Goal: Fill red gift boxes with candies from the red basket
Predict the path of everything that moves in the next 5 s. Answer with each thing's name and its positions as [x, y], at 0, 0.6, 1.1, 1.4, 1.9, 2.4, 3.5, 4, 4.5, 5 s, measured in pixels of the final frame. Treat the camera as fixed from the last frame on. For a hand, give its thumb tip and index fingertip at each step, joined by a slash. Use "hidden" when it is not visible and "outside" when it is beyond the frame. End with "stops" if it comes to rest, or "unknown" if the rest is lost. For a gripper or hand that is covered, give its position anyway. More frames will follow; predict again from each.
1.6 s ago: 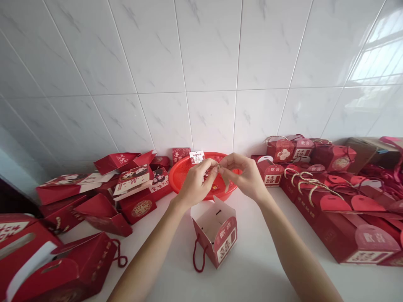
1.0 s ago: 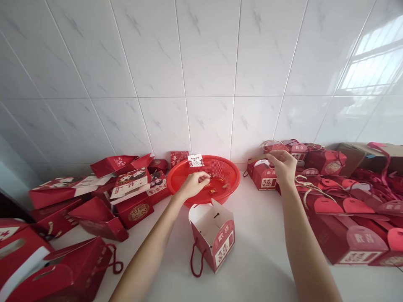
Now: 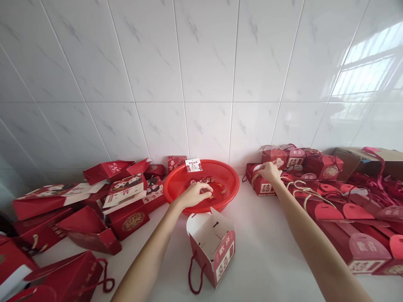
bunch of small red wrapped candies: hidden hidden hidden hidden [211, 195] [218, 186] [223, 189] [221, 186] [220, 183] [219, 190]
left hand: [212, 193]/[214, 194] [211, 194]/[214, 195] [211, 193]/[214, 193] [203, 181]/[208, 179] [212, 195]/[210, 192] unknown
right hand: [261, 173]/[258, 172] [267, 170]/[264, 170] [264, 165]/[262, 167] [236, 169]/[234, 171] [214, 196]/[213, 201] [220, 184]/[217, 188] [225, 186]/[221, 188] stops

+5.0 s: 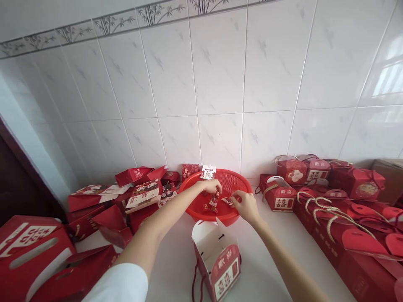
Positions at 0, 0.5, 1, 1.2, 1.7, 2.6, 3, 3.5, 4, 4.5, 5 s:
bunch of small red wrapped candies: [228, 200] [228, 201] [228, 202] [228, 202] [229, 203] [248, 189] [247, 189] [248, 189] [247, 185] [253, 182] [248, 185]
right hand: [233, 197]/[230, 201] [233, 197]/[231, 201] [233, 197]/[231, 202] [234, 197]/[231, 202] [233, 198]/[231, 203] [245, 179]/[247, 179] [245, 178]/[246, 176] [246, 182]/[250, 182] [239, 185]/[247, 186] [250, 180]/[256, 175] [245, 183]/[249, 177]

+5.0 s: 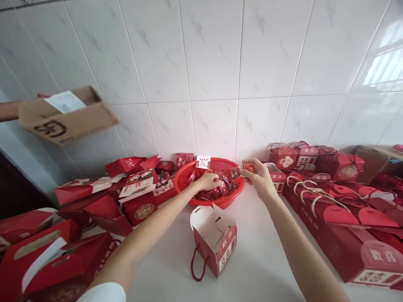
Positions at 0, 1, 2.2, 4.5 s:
bunch of small red wrapped candies: [242, 170] [237, 173] [239, 172] [235, 178]
red snack packet with white pattern: hidden [234, 164] [244, 161] [236, 166]
left hand: [223, 184]/[213, 184] [233, 161]/[236, 163] [205, 171]/[212, 170] [199, 192]/[202, 186]
right hand: [239, 168]/[243, 164] [232, 170]/[235, 169] [242, 165]/[246, 167] [234, 170]/[238, 172]

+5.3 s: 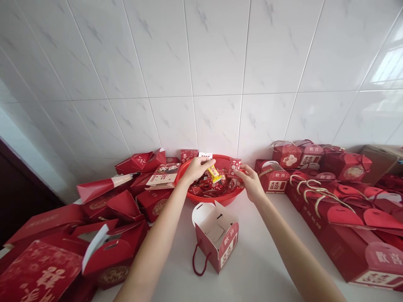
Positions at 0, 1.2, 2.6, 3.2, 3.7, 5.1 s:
bunch of small red wrapped candies: [235, 173] [236, 177] [240, 175] [242, 178] [237, 189] hidden
red snack packet with white pattern: [236, 164] [235, 164] [239, 161] [240, 164] [221, 192] [217, 239]
yellow wrapped candy: [214, 174] [222, 166] [226, 165] [227, 168] [211, 202] [230, 247]
left hand: [216, 160]/[211, 169] [210, 186]/[207, 185] [207, 171]/[200, 174] [220, 166]/[215, 175] [209, 200]/[204, 206] [208, 252]/[204, 237]
right hand: [233, 169]/[238, 170] [236, 168]/[241, 168] [240, 167]/[244, 167] [242, 169]/[245, 168] [225, 198]/[227, 194] [237, 224]/[230, 222]

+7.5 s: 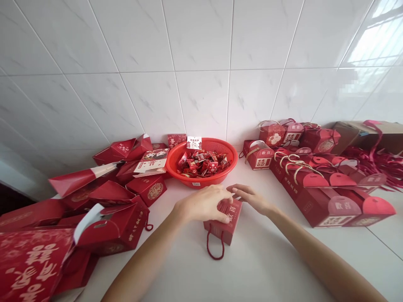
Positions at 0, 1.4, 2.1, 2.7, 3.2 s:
red gift box with rope handle and white lining: [224, 218] [224, 211] [223, 207] [228, 212] [230, 209]
left hand: [229, 221]/[231, 208] [221, 205]/[228, 202] [207, 198]/[208, 191] [228, 190]/[227, 165] [231, 198]/[226, 180]
right hand: [230, 189]/[225, 192] [227, 195]/[221, 188] [224, 203]/[218, 196] [221, 186]/[221, 177] [229, 185]/[227, 174]

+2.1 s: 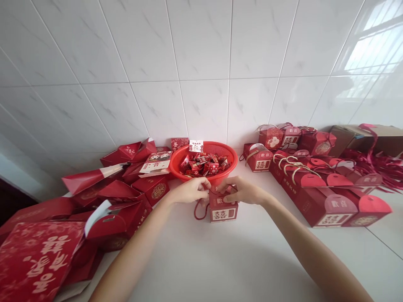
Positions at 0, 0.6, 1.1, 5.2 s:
left hand: [209, 196]/[209, 190] [228, 186]/[227, 164] [231, 196]/[226, 179] [132, 145]/[126, 151]
right hand: [224, 201]/[219, 195] [221, 183]/[221, 175] [228, 183]/[227, 173] [244, 205]/[245, 212]

